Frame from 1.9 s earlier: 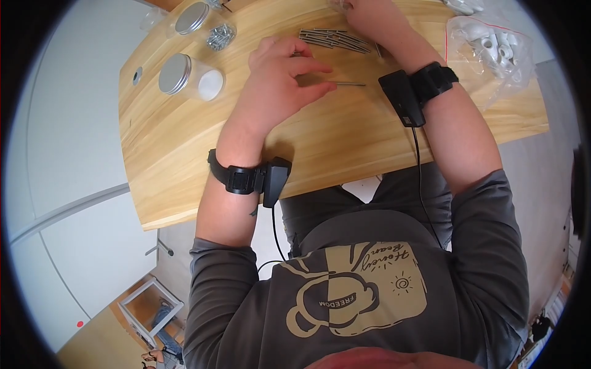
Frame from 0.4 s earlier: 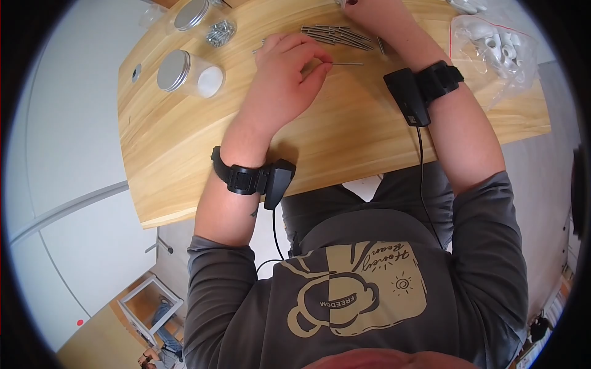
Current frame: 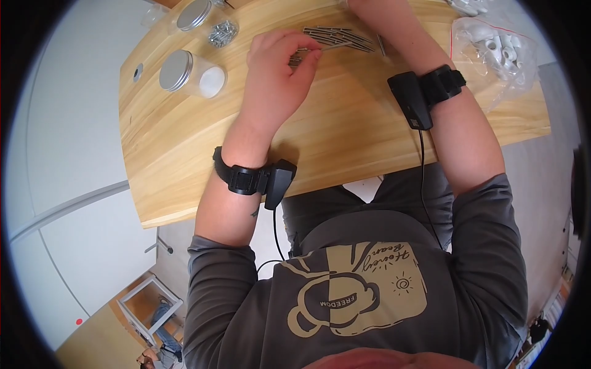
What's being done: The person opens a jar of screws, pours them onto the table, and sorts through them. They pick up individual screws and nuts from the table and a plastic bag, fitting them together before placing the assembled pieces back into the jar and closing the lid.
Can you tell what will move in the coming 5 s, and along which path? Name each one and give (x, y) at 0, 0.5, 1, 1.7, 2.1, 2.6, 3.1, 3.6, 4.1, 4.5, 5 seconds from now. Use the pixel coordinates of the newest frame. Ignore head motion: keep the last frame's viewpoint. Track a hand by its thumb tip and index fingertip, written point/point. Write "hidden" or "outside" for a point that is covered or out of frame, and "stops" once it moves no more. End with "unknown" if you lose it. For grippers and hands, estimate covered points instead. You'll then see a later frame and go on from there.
long metal screw: (332, 47) (293, 23) (292, 22) (290, 27) (290, 29) (293, 29) (295, 31) (290, 26) (291, 29) stops
left hand: (315, 56)/(316, 48) (285, 37)/(282, 34) (278, 35)/(276, 31) (280, 35)/(281, 29) (282, 34)/(286, 31) (283, 34)/(288, 30) (287, 35)/(291, 33) (280, 34)/(287, 31) (280, 34)/(284, 31) (284, 34)/(288, 30) (287, 35)/(293, 31)
right hand: outside/(358, 3) outside (315, 16)/(309, 9) (315, 26)/(307, 18) (314, 27)/(302, 23) (308, 26)/(294, 25) (304, 24)/(292, 18) (303, 27)/(294, 20) (306, 27)/(297, 25) (305, 20)/(292, 19) (301, 25)/(293, 20)

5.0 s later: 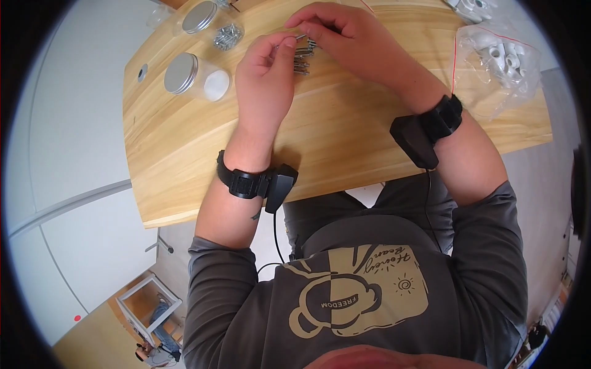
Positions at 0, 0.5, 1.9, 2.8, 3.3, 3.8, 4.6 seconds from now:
long metal screw: (299, 37) (290, 31) (298, 36) (292, 32) (285, 28) (285, 28) (289, 32)
left hand: (291, 41)/(297, 37) (279, 36)/(284, 33) (288, 40)/(296, 35) (282, 36)/(288, 34) (273, 36)/(282, 32) stops
right hand: (305, 31)/(298, 26) (304, 33)/(296, 26) (307, 30)/(298, 27) (313, 27)/(317, 28) (312, 11)/(296, 18) (316, 7)/(313, 29) outside/(334, 27)

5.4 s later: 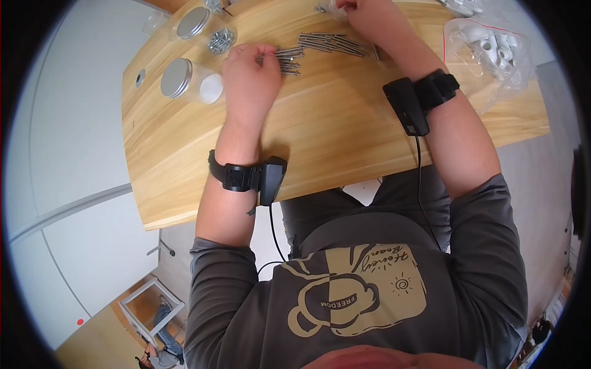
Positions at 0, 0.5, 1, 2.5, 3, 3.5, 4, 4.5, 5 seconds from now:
long metal screw: hidden hidden hidden (315, 63) (292, 41) (292, 33) (290, 32) stops
left hand: (269, 53)/(271, 51) (299, 60)/(304, 48) (296, 64)/(299, 46) (297, 62)/(300, 57) (289, 50)/(287, 42) (281, 44)/(280, 38) stops
right hand: (348, 9)/(346, 10) (336, 12)/(342, 12) (319, 13)/(344, 19) (330, 4)/outside (321, 19)/(336, 10) (332, 13)/(341, 12) (328, 21)/(336, 20) (328, 16)/(335, 13) (326, 10)/(333, 4)

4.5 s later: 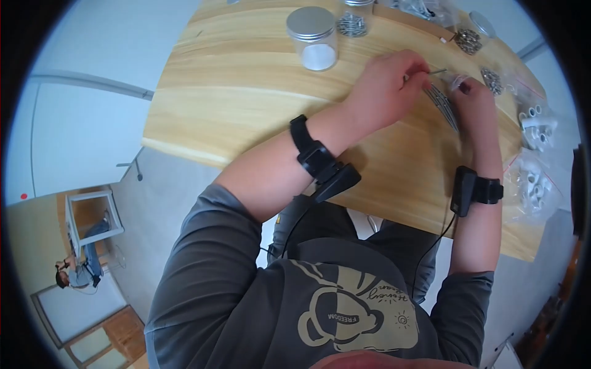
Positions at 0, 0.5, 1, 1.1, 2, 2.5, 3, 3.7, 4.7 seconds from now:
long metal screw: (436, 72) (438, 74) (435, 70) (428, 66) (431, 74) (433, 79) (431, 73) (424, 68) hidden
small metal nut: hidden hidden hidden hidden (443, 75) (445, 80) (441, 73) (434, 65) hidden
left hand: (421, 77)/(421, 70) (422, 79)/(423, 72) (423, 79)/(424, 72) (420, 74)/(420, 67) (418, 79)/(424, 75) (421, 81)/(426, 77) (420, 78)/(425, 77) (417, 71)/(420, 70) (422, 98)/(427, 87)
right hand: (452, 81)/(455, 81) (454, 76)/(458, 74) (466, 71)/(466, 61) (466, 72)/(464, 62) (447, 83)/(445, 76) (450, 78)/(449, 90) (459, 75)/(444, 65) (482, 72)/(465, 77) (458, 87)/(458, 90)

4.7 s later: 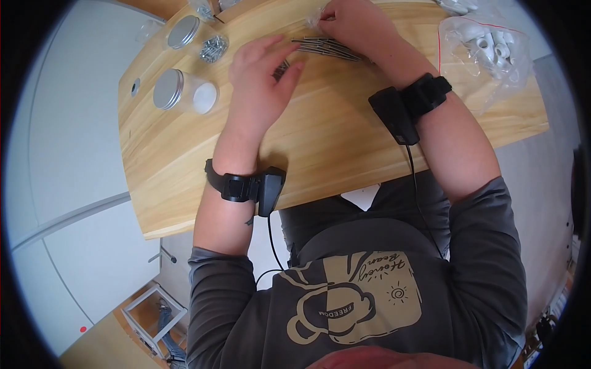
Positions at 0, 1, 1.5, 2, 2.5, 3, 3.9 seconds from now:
long metal screw: hidden (305, 69) (305, 58) (280, 46) (274, 32) (274, 34) (279, 40)
small clear plastic bag of nuts: (317, 20) (313, 18) (311, 15) (291, 41) stops
left hand: (293, 64)/(292, 50) (294, 71)/(298, 63) (292, 63)/(291, 55) (270, 54)/(273, 49) (259, 51)/(262, 39) (262, 53)/(267, 40) (270, 56)/(271, 44)
right hand: (324, 20)/(330, 22) (324, 16)/(332, 18) (322, 12)/(326, 10) (323, 2)/(329, 2) (297, 23)/(292, 14) (290, 27)/(279, 20) (284, 18)/(293, 36)

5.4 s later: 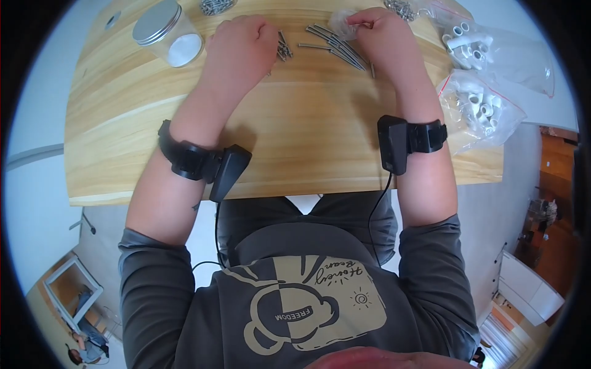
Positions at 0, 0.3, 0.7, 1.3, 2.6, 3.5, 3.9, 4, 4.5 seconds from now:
long metal screw: (314, 47) (314, 47) (316, 48) (318, 45) (301, 9) (306, 10) (309, 11) (309, 15) (309, 10)
long metal screw: (372, 69) (372, 69) (363, 76) (350, 86) (370, 104) (359, 82) (356, 70) (354, 64) (354, 64)
small clear plastic bag of nuts: (342, 24) (344, 15) (353, 24) (350, 19) (342, 8) (325, 5) stops
left hand: (266, 29)/(265, 34) (271, 31)/(271, 30) (297, 56)/(301, 41) (297, 46)/(297, 39) (280, 17)/(284, 17) (281, 16)/(283, 10) (285, 17)/(288, 12) (289, 22)/(295, 14) (291, 21)/(298, 16)
right hand: (354, 25)/(351, 22) (356, 27)/(356, 31) (352, 24)/(353, 26) (350, 21)/(357, 29) (354, 9)/(357, 7) (334, 11)/(330, 6) (330, 11)/(326, 6) stops

